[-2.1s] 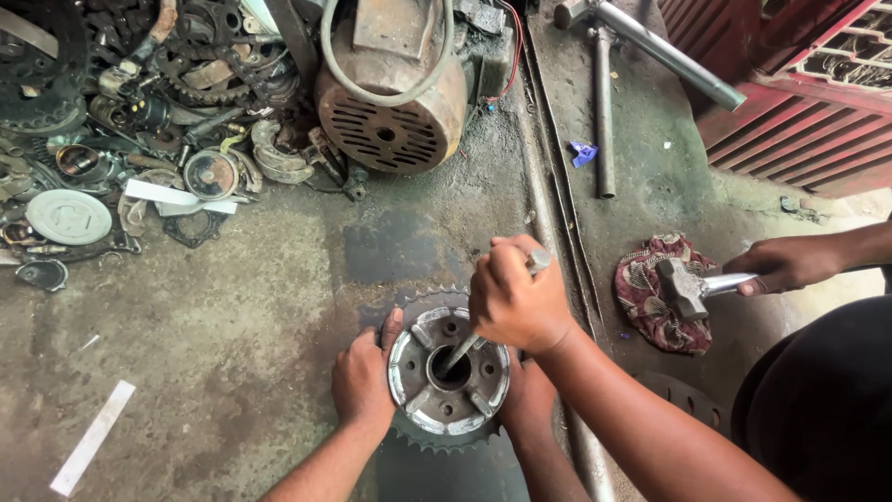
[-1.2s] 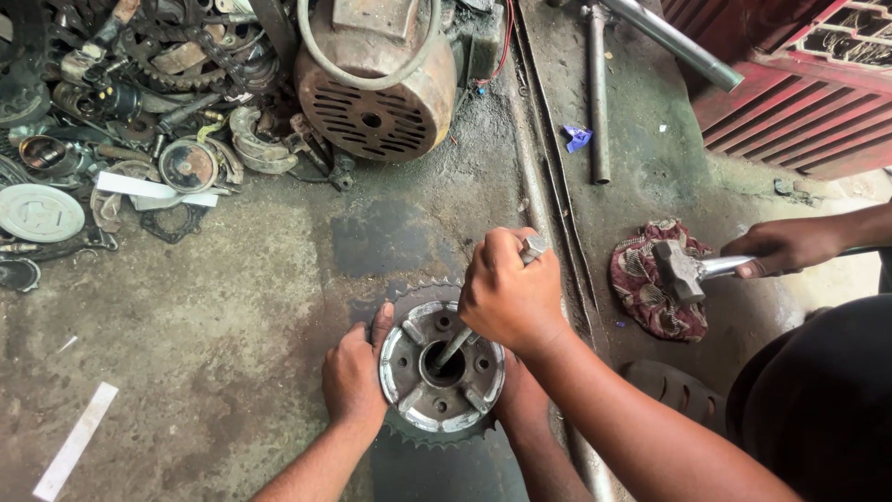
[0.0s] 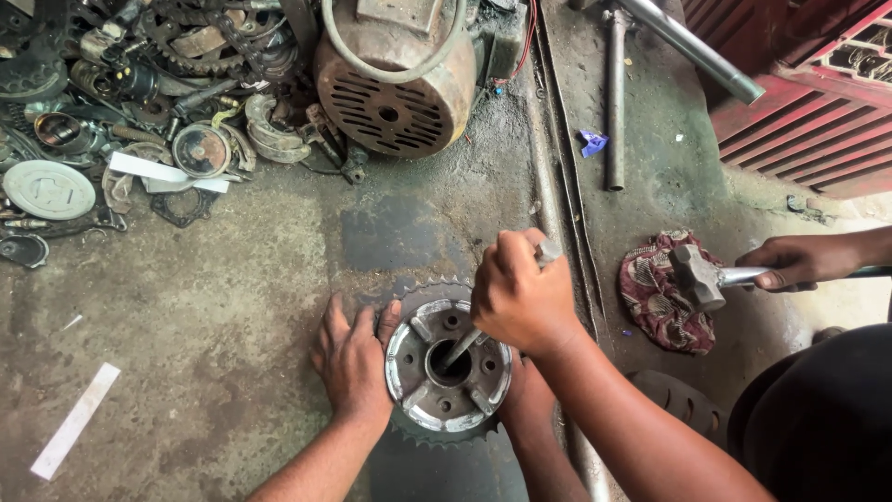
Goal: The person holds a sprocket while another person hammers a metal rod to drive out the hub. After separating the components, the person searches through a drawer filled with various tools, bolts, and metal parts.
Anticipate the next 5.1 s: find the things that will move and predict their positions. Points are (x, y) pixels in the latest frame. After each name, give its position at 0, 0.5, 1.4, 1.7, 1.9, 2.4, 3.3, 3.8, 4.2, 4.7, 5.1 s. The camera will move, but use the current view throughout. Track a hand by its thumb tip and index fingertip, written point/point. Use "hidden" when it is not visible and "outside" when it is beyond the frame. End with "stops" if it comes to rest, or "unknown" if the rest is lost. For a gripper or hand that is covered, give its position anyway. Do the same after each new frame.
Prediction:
toothed steel sprocket with round hub: (447, 363) (447, 361) (452, 365) (455, 366) (455, 368) (452, 369) (444, 365) (436, 363) (428, 372) (510, 451) (570, 480)
left hand: (394, 309)/(372, 312) (393, 307)/(371, 310) (403, 308)/(365, 296) (406, 311)/(359, 289) (407, 313)/(358, 286) (402, 313)/(354, 288) (397, 309)/(351, 280) (393, 306)/(356, 286) (377, 307)/(354, 323) (436, 361)/(399, 373) (472, 428)/(402, 407)
right hand: (506, 249)/(514, 277) (535, 230)/(538, 260) (538, 254)/(527, 276) (526, 265)/(527, 291) (516, 272)/(520, 301) (509, 266)/(515, 291) (499, 294)/(495, 315) (495, 326)/(500, 333) (493, 331)/(502, 333) (563, 428)/(566, 414) (626, 484)/(627, 454)

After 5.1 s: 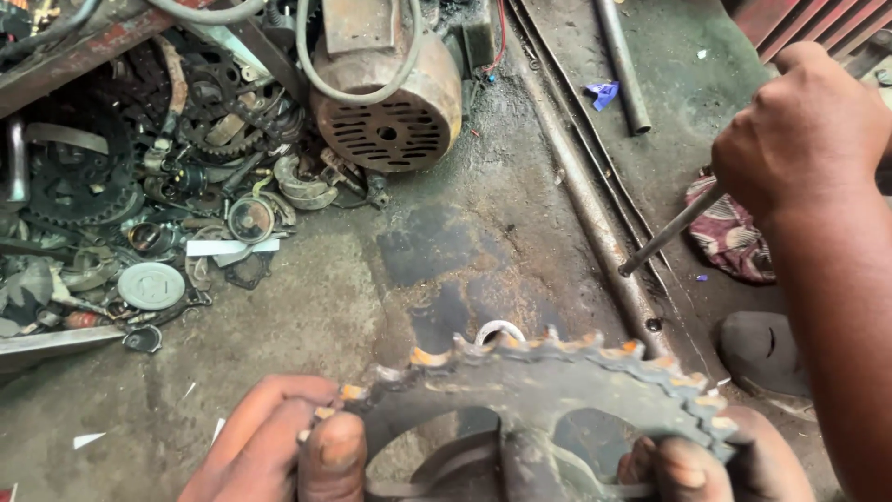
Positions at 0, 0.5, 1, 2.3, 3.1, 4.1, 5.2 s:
toothed steel sprocket with round hub: (523, 446) (469, 471) (460, 370) (460, 336) (456, 328) stops
left hand: (341, 410)/(329, 413) (365, 391)/(388, 400) (366, 360)/(398, 393) (392, 316)/(408, 348) (401, 321)/(388, 319) (402, 326)/(382, 317) (442, 356)/(387, 284)
right hand: (626, 442)/(637, 413) (530, 397)/(546, 381) (519, 309)/(502, 293) (507, 277)/(499, 281) (511, 217)/(513, 237) (478, 210)/(488, 236) (488, 235)/(493, 256)

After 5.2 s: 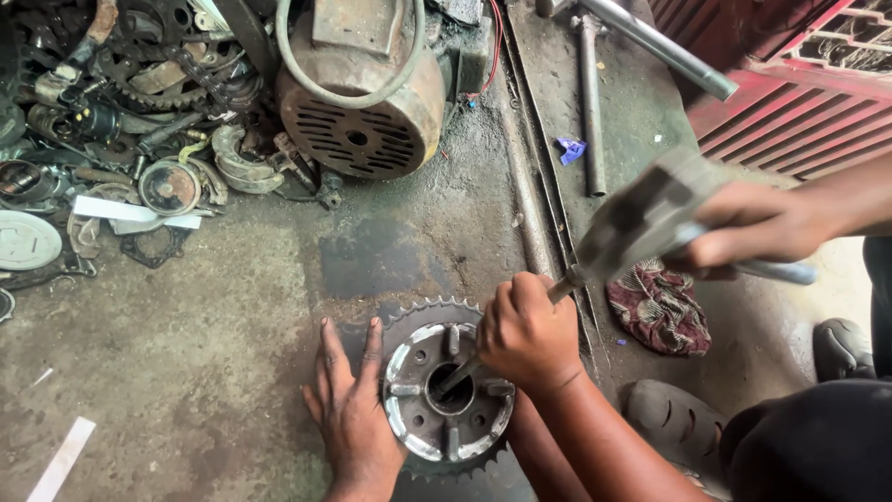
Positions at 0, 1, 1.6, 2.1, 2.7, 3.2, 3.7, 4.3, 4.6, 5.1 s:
toothed steel sprocket with round hub: (449, 386) (442, 382) (436, 371) (461, 417) outside outside (403, 437) (383, 380) (406, 375) (417, 377)
left hand: (420, 407)/(374, 311) (419, 402)/(377, 306) (403, 380)/(358, 303) unknown
right hand: (515, 289)/(519, 317) (520, 288)/(515, 334) (527, 347)/(494, 347) (679, 309)/(655, 348) (586, 324)/(608, 339) (483, 477)/(486, 476) (485, 387)/(463, 379) (597, 207)/(584, 243) (595, 217)/(571, 267) (526, 243)/(511, 298)

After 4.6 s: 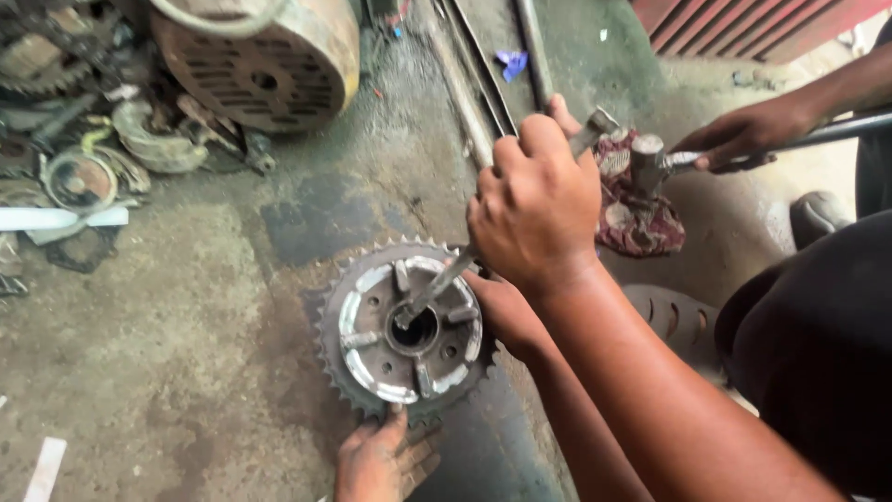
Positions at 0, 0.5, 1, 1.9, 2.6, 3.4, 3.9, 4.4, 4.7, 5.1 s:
toothed steel sprocket with round hub: (410, 330) (421, 329) (416, 337) (428, 348) (413, 350) stops
left hand: (385, 410)/(397, 412) (338, 332)/(335, 325) (339, 312)/(337, 313) (344, 320)/(357, 342) (335, 324)/(363, 350) (331, 325)/(364, 353) (331, 326)/(365, 353) (332, 324)/(366, 351) stops
right hand: (564, 104)/(550, 166) (499, 159)/(497, 221) (461, 180)/(473, 235) (450, 287)/(465, 293) (432, 208)/(463, 236) (420, 217)/(444, 255) (427, 219)/(447, 251) (412, 228)/(433, 246) (415, 226)/(435, 242) (412, 231)/(432, 250)

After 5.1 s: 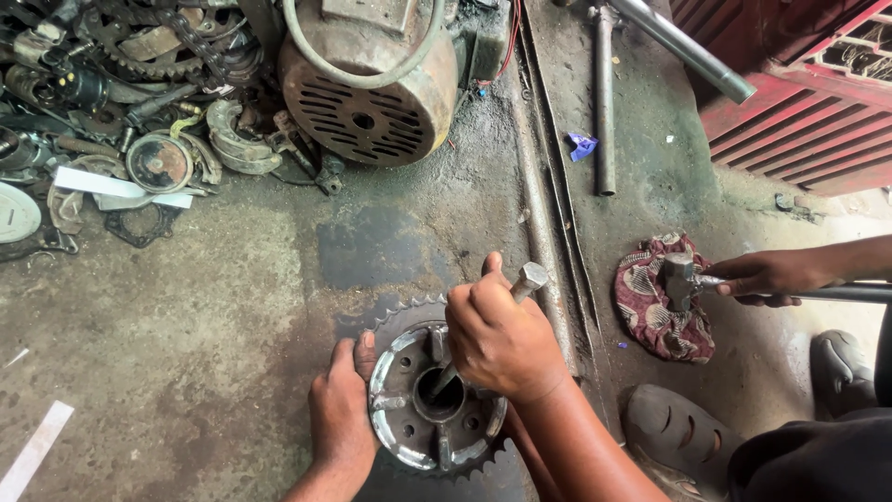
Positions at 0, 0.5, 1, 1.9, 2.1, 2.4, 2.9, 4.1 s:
right hand: (476, 278)/(491, 305) (495, 256)/(507, 289) (506, 246)/(513, 283) (529, 284)/(531, 307) (531, 283)/(531, 310) (547, 285)/(544, 310) (536, 283)/(535, 308) (540, 276)/(538, 304)

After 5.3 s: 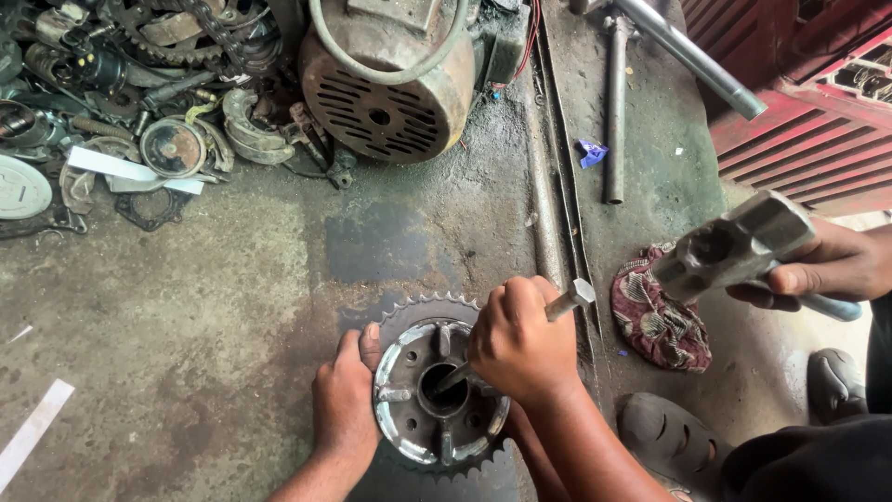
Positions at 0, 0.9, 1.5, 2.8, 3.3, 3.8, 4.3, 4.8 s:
toothed steel sprocket with round hub: (442, 386) (452, 380) (454, 375) (437, 371) (435, 397) (458, 423) (471, 428) (448, 373)
left hand: (370, 331)/(381, 364) (383, 320)/(384, 350) (384, 315)/(382, 338) (376, 309)/(371, 336) (377, 321)/(378, 334) (356, 335)/(353, 337) (345, 332)/(358, 341) (348, 357)/(367, 361)
right hand: (509, 299)/(511, 326) (557, 277)/(555, 304) (548, 276)/(546, 300) (486, 322)/(490, 333) (511, 350)/(530, 358) (567, 393)/(566, 390) (584, 403)/(592, 388) (553, 370)/(545, 344)

